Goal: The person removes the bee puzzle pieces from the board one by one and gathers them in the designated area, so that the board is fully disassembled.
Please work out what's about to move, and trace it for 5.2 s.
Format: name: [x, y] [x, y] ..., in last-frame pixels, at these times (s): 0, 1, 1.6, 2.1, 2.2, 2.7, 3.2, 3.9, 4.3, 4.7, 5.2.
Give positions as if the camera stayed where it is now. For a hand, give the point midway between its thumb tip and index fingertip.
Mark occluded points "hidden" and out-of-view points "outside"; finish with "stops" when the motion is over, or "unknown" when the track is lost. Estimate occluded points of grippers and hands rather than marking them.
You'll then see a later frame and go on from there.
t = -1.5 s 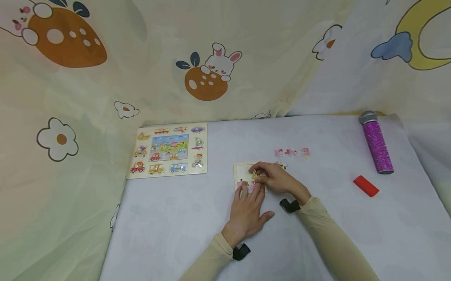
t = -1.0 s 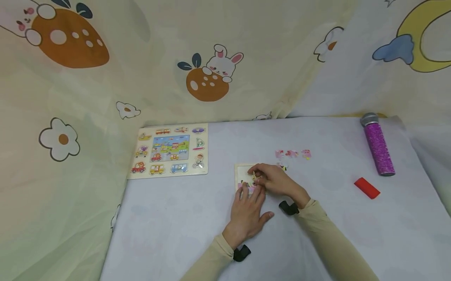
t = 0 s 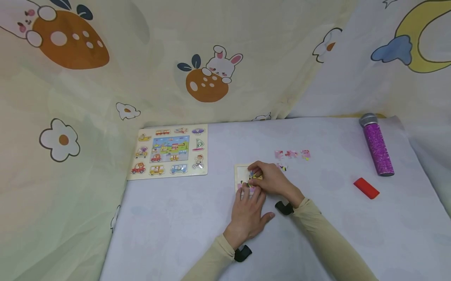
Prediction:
puzzle piece with bee stripes and blue wing: [252, 175] [253, 173] [274, 170] [292, 164] [295, 164] [298, 167] stops
puzzle piece with yellow bee face: [259, 177] [259, 177] [259, 177] [259, 177] [259, 177] [259, 177] [259, 177] [258, 178] [259, 179] [258, 179] [270, 169]
right hand: [251, 177] [255, 174] [278, 164] [298, 164] [300, 164] [303, 168] [297, 167] [264, 179] [264, 179] [264, 180] [274, 168]

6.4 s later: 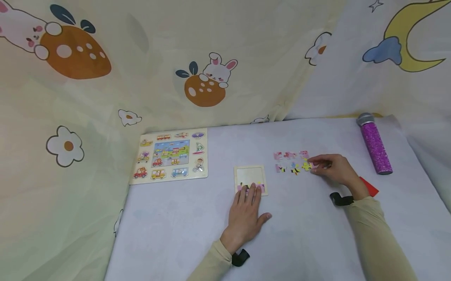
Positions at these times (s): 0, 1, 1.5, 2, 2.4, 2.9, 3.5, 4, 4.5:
pink corner puzzle piece with bee tail: [240, 187] [240, 187] [240, 187] [242, 187] [242, 187] [241, 185] [251, 171] [263, 171] [281, 175]
right hand: [314, 166] [268, 169] [246, 180] [244, 187] [244, 186] [241, 186] [251, 172] [264, 169] [283, 174]

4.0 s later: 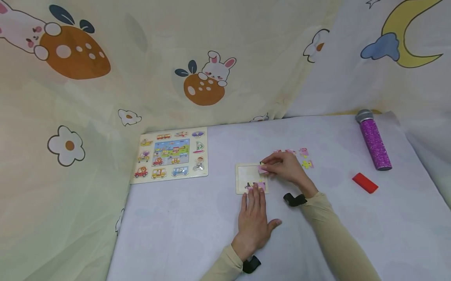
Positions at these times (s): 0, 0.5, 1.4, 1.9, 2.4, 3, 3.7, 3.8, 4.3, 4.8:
pink corner puzzle piece with bee tail: [263, 169] [281, 172] [284, 179] stops
pink edge puzzle piece with bee legs: [250, 186] [250, 186] [250, 186] [250, 186] [250, 186] [250, 186] [250, 186] [251, 186] [252, 185] [255, 177]
right hand: [264, 167] [282, 171] [287, 182] [286, 183] [275, 180] [252, 185] [254, 189] [253, 188] [252, 190] [256, 180]

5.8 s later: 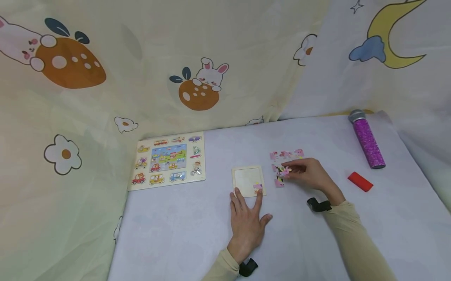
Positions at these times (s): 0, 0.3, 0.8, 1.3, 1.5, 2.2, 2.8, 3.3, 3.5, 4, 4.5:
pink edge puzzle piece with bee legs: [284, 171] [295, 174] [297, 181] [297, 182] [297, 182] hidden hidden [296, 182] [296, 182] [296, 182] hidden
pink corner puzzle piece with flower: [258, 188] [258, 188] [258, 188] [258, 188] [258, 188] [258, 188] [258, 188] [258, 188] [258, 188] [257, 188] [276, 182]
right hand: [286, 172] [297, 175] [299, 183] [300, 184] [301, 184] [286, 181] [265, 188] [259, 189] [259, 190] [259, 190] [278, 185]

